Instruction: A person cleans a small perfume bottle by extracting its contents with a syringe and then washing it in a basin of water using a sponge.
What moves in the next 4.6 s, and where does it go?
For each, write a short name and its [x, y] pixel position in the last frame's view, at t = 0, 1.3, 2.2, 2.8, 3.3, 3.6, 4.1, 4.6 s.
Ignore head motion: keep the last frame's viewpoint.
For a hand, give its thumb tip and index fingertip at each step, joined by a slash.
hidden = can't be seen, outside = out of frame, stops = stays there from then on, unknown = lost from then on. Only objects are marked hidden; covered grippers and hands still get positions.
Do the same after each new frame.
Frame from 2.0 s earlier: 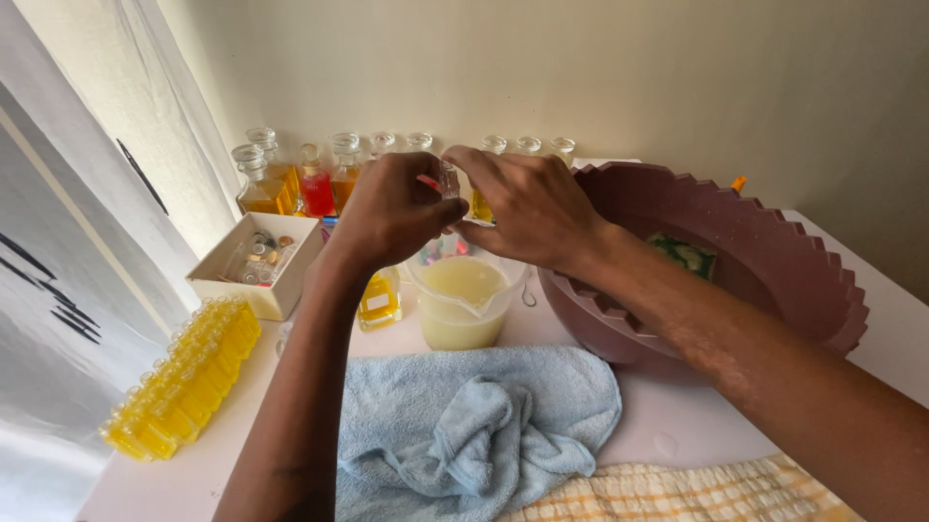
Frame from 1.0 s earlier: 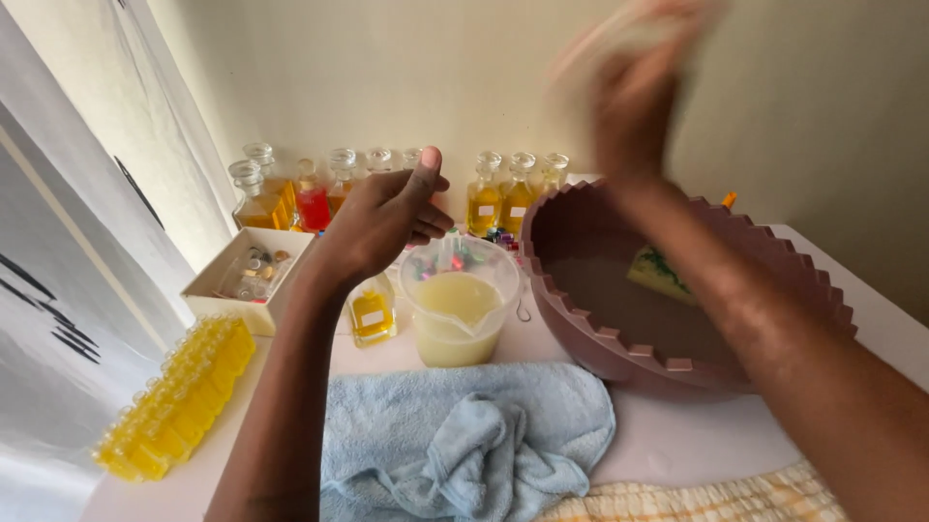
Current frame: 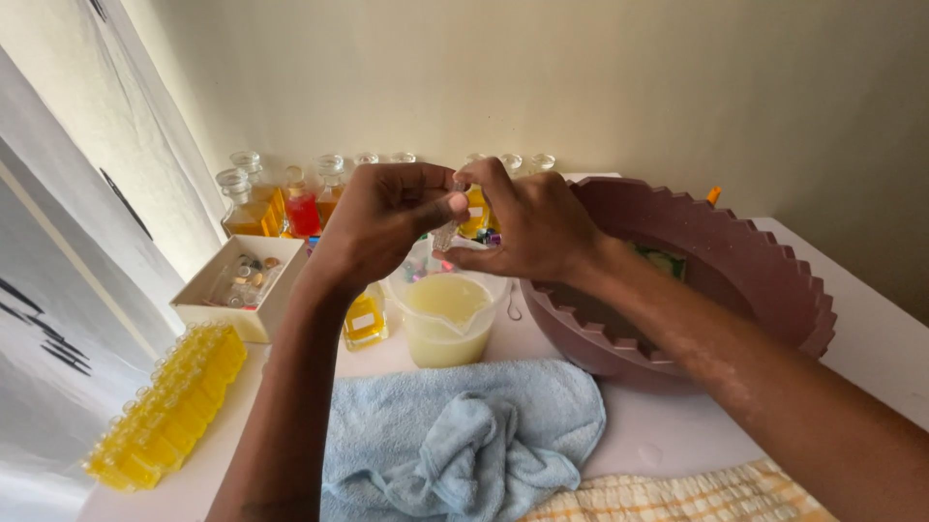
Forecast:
small clear glass perfume vial: [447, 226] hidden [453, 243] hidden hidden hidden [454, 251] [459, 232]
left hand: [469, 205]/[471, 189] [454, 311]/[467, 292] [447, 234]/[464, 173] [450, 301]/[470, 236] [444, 305]/[463, 230] [447, 306]/[466, 227] [453, 267]/[456, 167] [451, 244]/[443, 148]
right hand: [445, 251]/[462, 178] [478, 252]/[473, 212] [466, 269]/[450, 197] [490, 247]/[470, 179] [484, 252]/[466, 181] [484, 253]/[464, 182] [485, 249]/[463, 183] [471, 265]/[458, 195]

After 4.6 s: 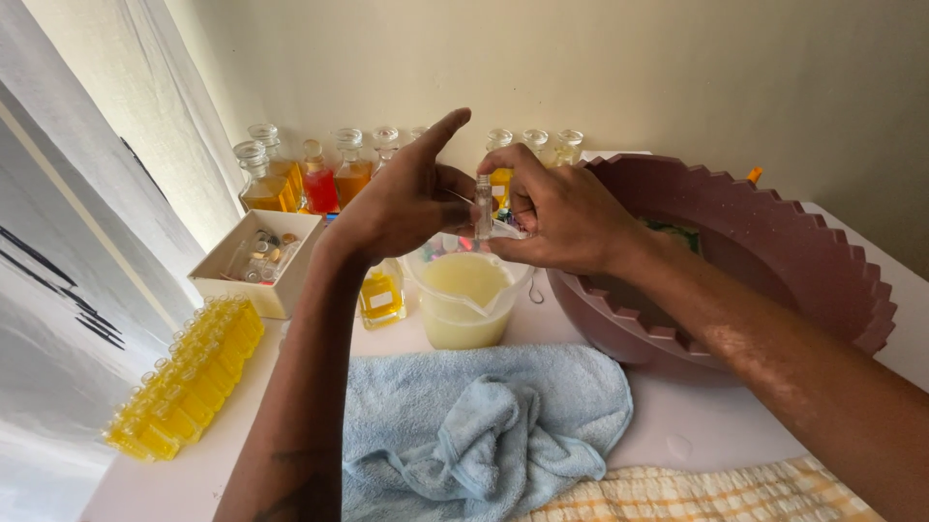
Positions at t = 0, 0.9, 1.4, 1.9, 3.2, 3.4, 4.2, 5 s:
small clear glass perfume vial: [483, 209] [495, 147] [613, 3] [502, 117] outside [494, 190] outside [534, 105]
left hand: [475, 221]/[469, 118] [490, 183]/[464, 102] [435, 89]/[481, 139] [486, 140]/[503, 164] [425, 76]/[485, 132] [420, 70]/[485, 130] [438, 66]/[480, 126] [447, 102]/[481, 152]
right hand: [495, 244]/[484, 168] [498, 172]/[509, 100] [592, 51]/[617, 26] [490, 167]/[515, 82] [591, 87]/[646, 66] [517, 178]/[529, 132] [619, 61]/[642, 37] [514, 155]/[544, 76]

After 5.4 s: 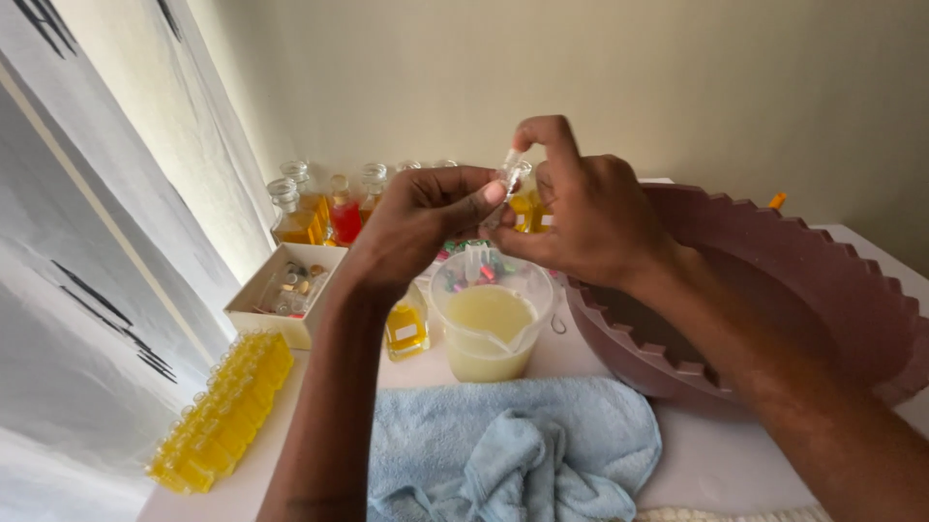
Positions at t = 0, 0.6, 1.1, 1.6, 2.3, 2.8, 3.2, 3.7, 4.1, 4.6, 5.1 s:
small clear glass perfume vial: [502, 188] [487, 258] [491, 262] [502, 286] [508, 275] [513, 265] [504, 236] [498, 207] [572, 113] [516, 225] [615, 71]
left hand: [505, 196]/[518, 207] [495, 264]/[468, 263] [489, 275]/[489, 257] [473, 284]/[506, 285] [487, 314]/[489, 301] [504, 263]/[514, 271] [510, 234]/[511, 237] [497, 211]/[508, 193] [492, 177]/[502, 176] [515, 285]/[521, 265] [532, 291]/[517, 224]
right hand: [495, 235]/[525, 155] [516, 202]/[526, 182] [516, 211]/[533, 198] [514, 202]/[528, 196] [509, 209]/[524, 207] [537, 200]/[550, 197] [547, 260]/[520, 183] [499, 243]/[500, 177] [535, 157]/[588, 85] [534, 221]/[546, 185] [645, 90]/[659, 89]

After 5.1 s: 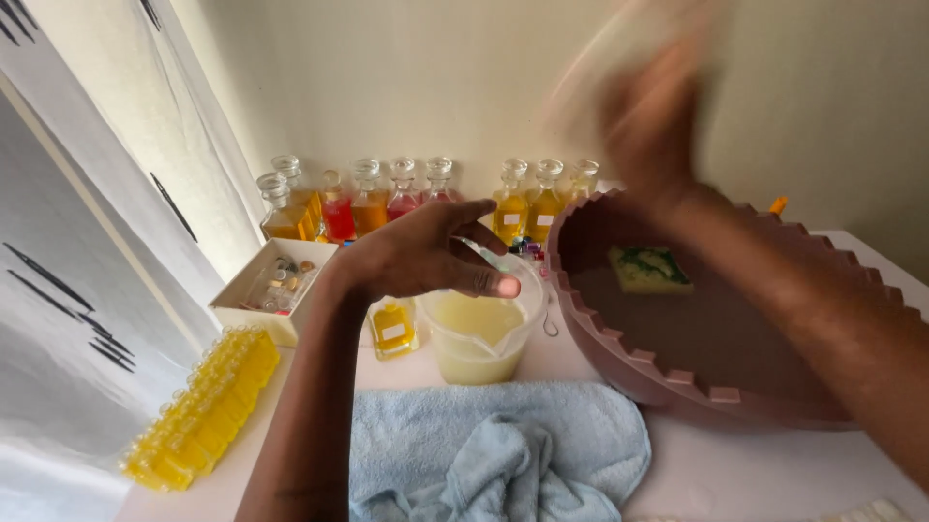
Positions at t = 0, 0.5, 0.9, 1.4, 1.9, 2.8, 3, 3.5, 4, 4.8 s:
small clear glass perfume vial: [602, 58] [506, 191] [519, 171] [657, 53] outside [637, 56] [530, 146] [518, 143] [542, 121] [490, 194]
left hand: [510, 287]/[501, 217] [514, 185]/[520, 191] [528, 161]/[515, 178] [473, 104]/[500, 160] [484, 111]/[518, 173] [500, 129]/[509, 171] [458, 101]/[500, 149] [461, 111]/[509, 164] [471, 122]/[517, 180] [497, 204]/[505, 185]
right hand: [633, 79]/[647, 77] [505, 226]/[512, 151] [501, 193]/[541, 116] [611, 104]/[645, 63] [677, 66]/[668, 25] [546, 132]/[599, 109] [522, 202]/[548, 122] [524, 159]/[569, 98] [582, 134]/[611, 66] [489, 239]/[498, 169]

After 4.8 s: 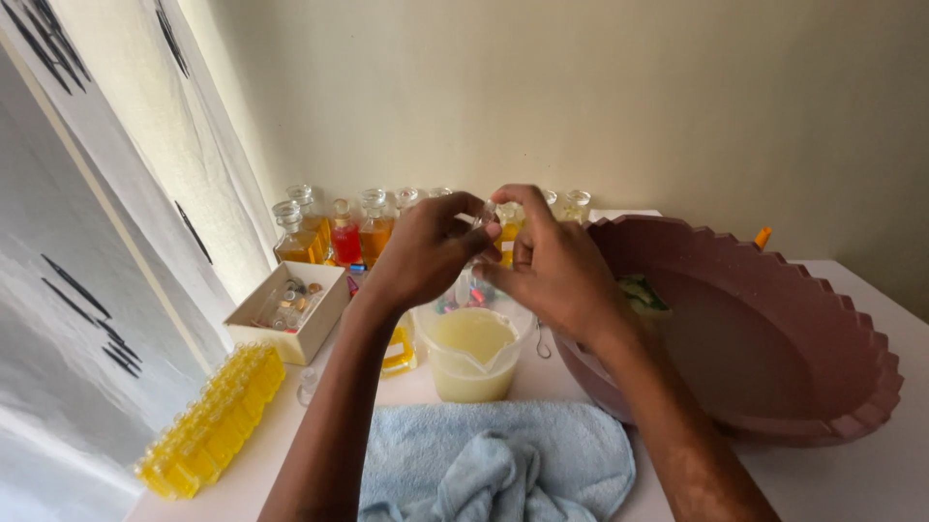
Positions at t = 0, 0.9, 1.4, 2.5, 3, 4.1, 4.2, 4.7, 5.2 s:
small clear glass perfume vial: [485, 232] [487, 249] [501, 231] [491, 252] [489, 246] [558, 147] [576, 139] [513, 189] [479, 246]
left hand: [492, 241]/[500, 223] [507, 236]/[499, 243] [508, 231]/[496, 259] [501, 252]/[493, 247] [496, 246]/[489, 241] [517, 270]/[491, 235] [494, 334]/[472, 296] [433, 434]/[423, 416] [448, 449]/[445, 408]
right hand: [483, 273]/[492, 210] [485, 285]/[481, 217] [485, 264]/[510, 208] [493, 289]/[488, 220] [485, 282]/[493, 216] [532, 181]/[585, 128] [530, 192]/[581, 162] [504, 233]/[527, 165] [495, 244]/[502, 177]

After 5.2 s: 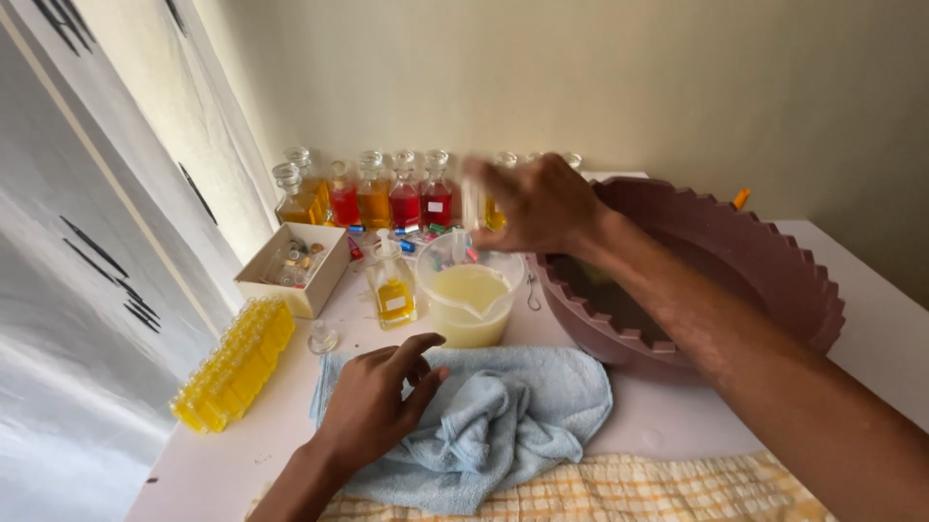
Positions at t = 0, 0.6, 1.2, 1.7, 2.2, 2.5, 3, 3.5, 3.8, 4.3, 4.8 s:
small clear glass perfume vial: [472, 203] [482, 164] [481, 187] [473, 180] [462, 171] [471, 172] [467, 212] [464, 240] [463, 253] [455, 214] [472, 220]
left hand: [445, 381]/[442, 347] [444, 378]/[442, 349] [439, 387]/[440, 364] [441, 389]/[441, 365] [445, 288]/[436, 257] [469, 192]/[466, 190] [430, 239]/[422, 240] [431, 246]/[425, 246] [457, 259]/[447, 231] [450, 221]/[447, 232] [466, 221]/[470, 220]
right hand: [486, 202]/[493, 137] [504, 169]/[505, 141] [487, 206]/[495, 142] unknown

